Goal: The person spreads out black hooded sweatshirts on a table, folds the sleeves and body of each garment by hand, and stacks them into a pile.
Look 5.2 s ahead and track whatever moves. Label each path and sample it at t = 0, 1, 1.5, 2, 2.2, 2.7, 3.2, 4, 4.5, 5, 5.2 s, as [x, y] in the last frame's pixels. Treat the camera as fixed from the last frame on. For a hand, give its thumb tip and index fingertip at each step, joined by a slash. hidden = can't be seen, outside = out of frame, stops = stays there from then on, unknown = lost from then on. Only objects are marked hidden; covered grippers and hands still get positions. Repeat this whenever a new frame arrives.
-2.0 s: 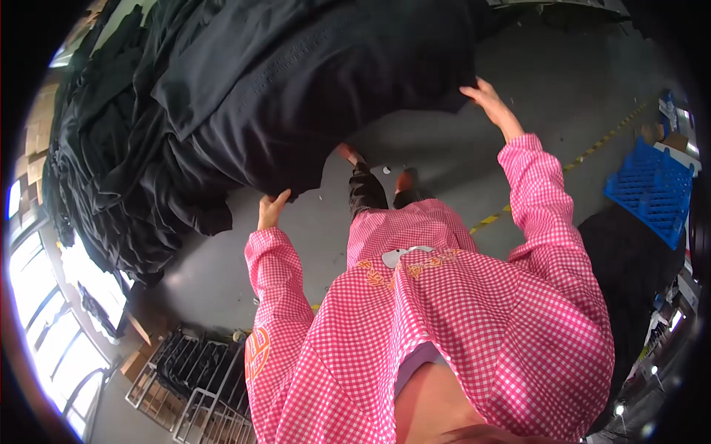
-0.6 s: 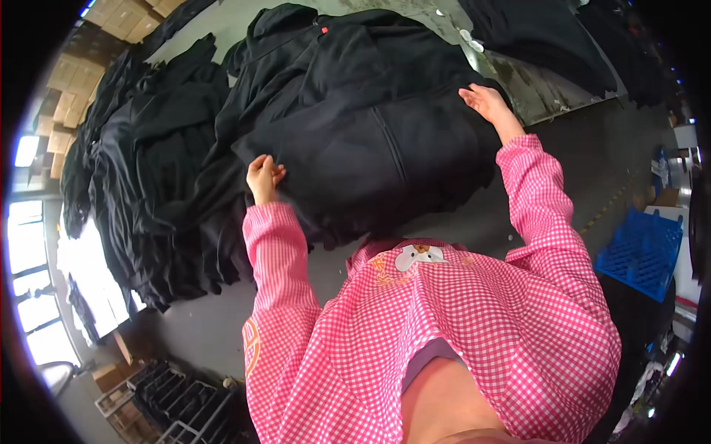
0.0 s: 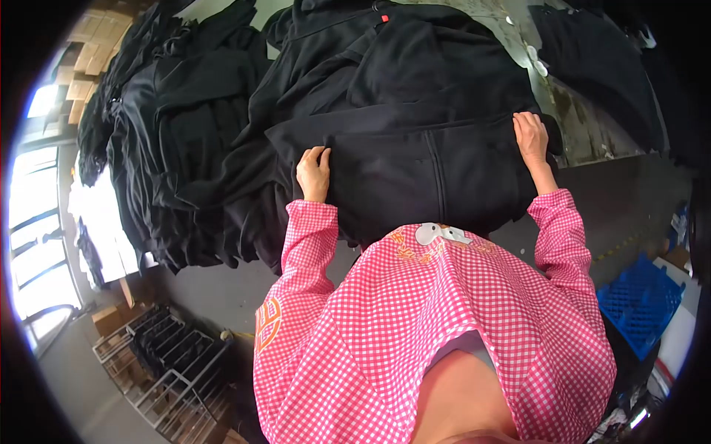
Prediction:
black zip hoodie: [400, 133] [398, 129] [407, 131] [402, 141] [410, 131] [416, 121] [396, 123] [417, 105] [480, 58] hidden [673, 121]
left hand: [325, 153]/[319, 151] [277, 103]/[279, 108] [280, 105]/[280, 110] [277, 230]/[281, 231] [287, 211]/[289, 216] [288, 179]/[286, 183] [289, 190]/[292, 194] [289, 139]/[299, 142] [252, 101]/[266, 92] [580, 22]/[574, 8] unknown
right hand: [517, 122]/[518, 114] [520, 54]/[521, 56] [529, 56]/[531, 55] [558, 154]/[555, 150] [546, 158]/[543, 155] [551, 157]/[550, 158] [499, 155]/[494, 146] [525, 97]/[514, 94] [543, 35]/[536, 37] unknown

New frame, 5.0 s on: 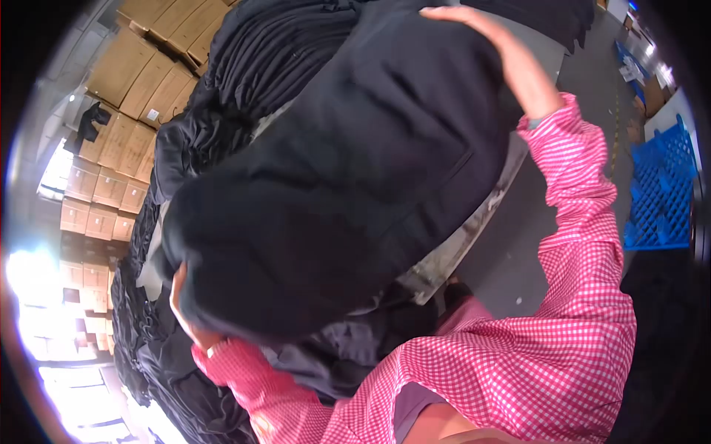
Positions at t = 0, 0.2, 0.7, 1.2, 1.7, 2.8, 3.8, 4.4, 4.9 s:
black zip hoodie: [339, 178] [402, 74] [443, 91] [413, 113] [403, 158] [292, 261] stops
black zip hoodie: [350, 350] [350, 350] [350, 350] [350, 350] [350, 350] [283, 361] [278, 364] [287, 354] [274, 362]
left hand: [187, 285]/[187, 265] [219, 164]/[215, 144] [352, 165]/[355, 170] [369, 205]/[364, 205] [383, 233]/[382, 233] [253, 351]/[238, 348] [242, 351]/[233, 346] [229, 310]/[226, 298] [204, 311]/[210, 301]
right hand: [453, 37]/[422, 18] outside [489, 55]/[487, 42] [389, 74]/[389, 56] [364, 115]/[356, 105] [206, 268]/[198, 264] [271, 378]/[268, 384] [235, 310]/[235, 305] [229, 321]/[229, 313]

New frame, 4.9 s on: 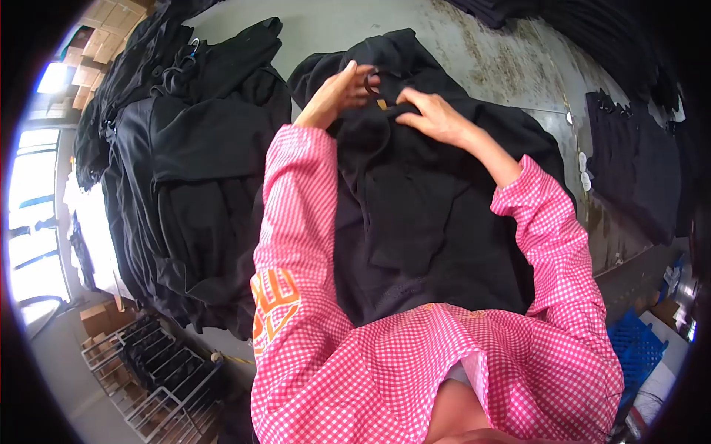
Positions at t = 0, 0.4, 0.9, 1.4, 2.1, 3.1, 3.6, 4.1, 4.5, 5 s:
black zip hoodie: [428, 211] [417, 211] [406, 212] [403, 214] [412, 207] [393, 218] [390, 221] [399, 217] [426, 195] [458, 194]
left hand: [359, 75]/[365, 73] [362, 126]/[350, 121] [362, 145]/[347, 150] [338, 179]/[339, 182] [342, 128]/[331, 127] [317, 139]/[309, 126] [302, 138]/[298, 135] [320, 105]/[319, 108] [320, 112]/[309, 106] [305, 98]/[301, 83]
right hand: [401, 117]/[403, 108] [394, 87]/[396, 79] [420, 229]/[419, 222] [446, 156]/[442, 156] [448, 106]/[446, 93] [454, 101]/[453, 91] [463, 99]/[462, 90] [467, 100]/[463, 89] [489, 86]/[491, 79] [565, 232]/[573, 226]

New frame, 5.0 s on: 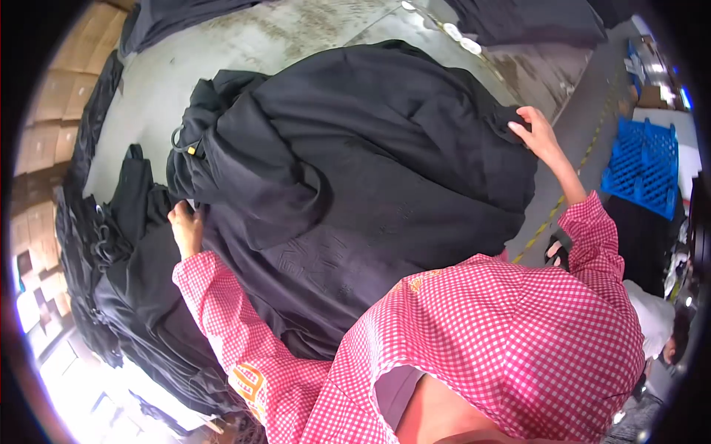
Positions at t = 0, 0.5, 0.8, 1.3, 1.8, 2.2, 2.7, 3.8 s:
black zip hoodie: [355, 194] [371, 182] [382, 170] [379, 178] [392, 162] [402, 168] [374, 180] [366, 223]
left hand: [197, 206]/[186, 198] [413, 153]/[402, 143] [450, 162]/[442, 162] [511, 148]/[513, 142] [418, 170]/[416, 153] [426, 157]/[406, 130] [425, 115]/[415, 90] [313, 237]/[340, 215]
right hand: [509, 126]/[515, 113] [520, 105]/[511, 95] [517, 96]/[517, 87] [523, 93]/[523, 89] [540, 100]/[540, 103] [556, 64]/[557, 67] [564, 14]/[557, 9] [331, 228]/[313, 215]

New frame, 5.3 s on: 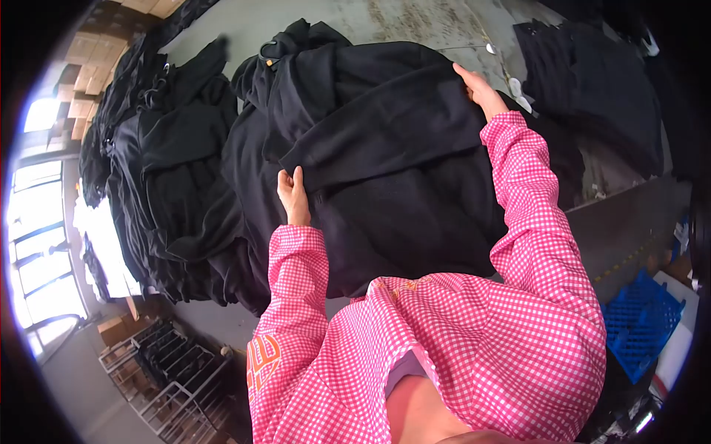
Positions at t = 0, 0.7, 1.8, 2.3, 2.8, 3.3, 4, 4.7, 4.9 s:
black zip hoodie: [372, 166] [313, 220] [369, 181] [350, 161] [335, 159] [355, 161] [342, 173] [363, 145] [368, 139]
left hand: [294, 167]/[294, 170] [236, 268]/[239, 267] [137, 207]/[138, 208] [294, 201]/[290, 190] [235, 170]/[234, 153] [233, 182]/[230, 176] [278, 227]/[273, 221] [286, 184]/[283, 177] [350, 128]/[350, 113]
right hand: [459, 69]/[455, 77] [321, 168]/[303, 153] [419, 139]/[413, 122] [421, 115]/[421, 116] [389, 140]/[389, 129] [422, 116]/[421, 108] [230, 157]/[237, 151] [449, 88]/[448, 85] [460, 119]/[459, 118]

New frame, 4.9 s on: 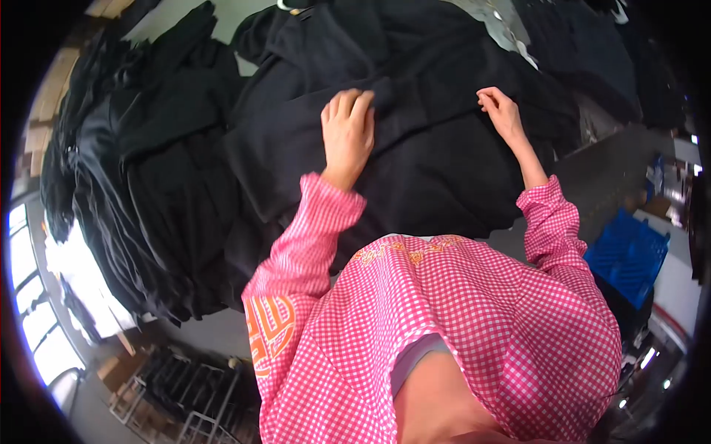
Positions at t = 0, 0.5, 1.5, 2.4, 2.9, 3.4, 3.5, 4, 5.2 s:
black zip hoodie: [383, 122] [378, 148] [368, 145] [384, 181] [387, 201] [378, 174] [376, 157] [385, 170] [367, 163]
left hand: [367, 112]/[368, 93] [289, 212]/[285, 205] [300, 256]/[297, 251] [303, 297]/[307, 296] [316, 327]/[296, 321] [210, 214]/[201, 202] [235, 186]/[230, 177] [222, 224]/[227, 218] [191, 190]/[205, 211]
right hand: [484, 98]/[482, 96] [509, 157]/[506, 159] [506, 143]/[503, 147] [525, 176]/[525, 167] [551, 186]/[547, 170] [518, 46]/[500, 39] [481, 58]/[470, 54] [528, 66]/[523, 60] [515, 26]/[512, 27]

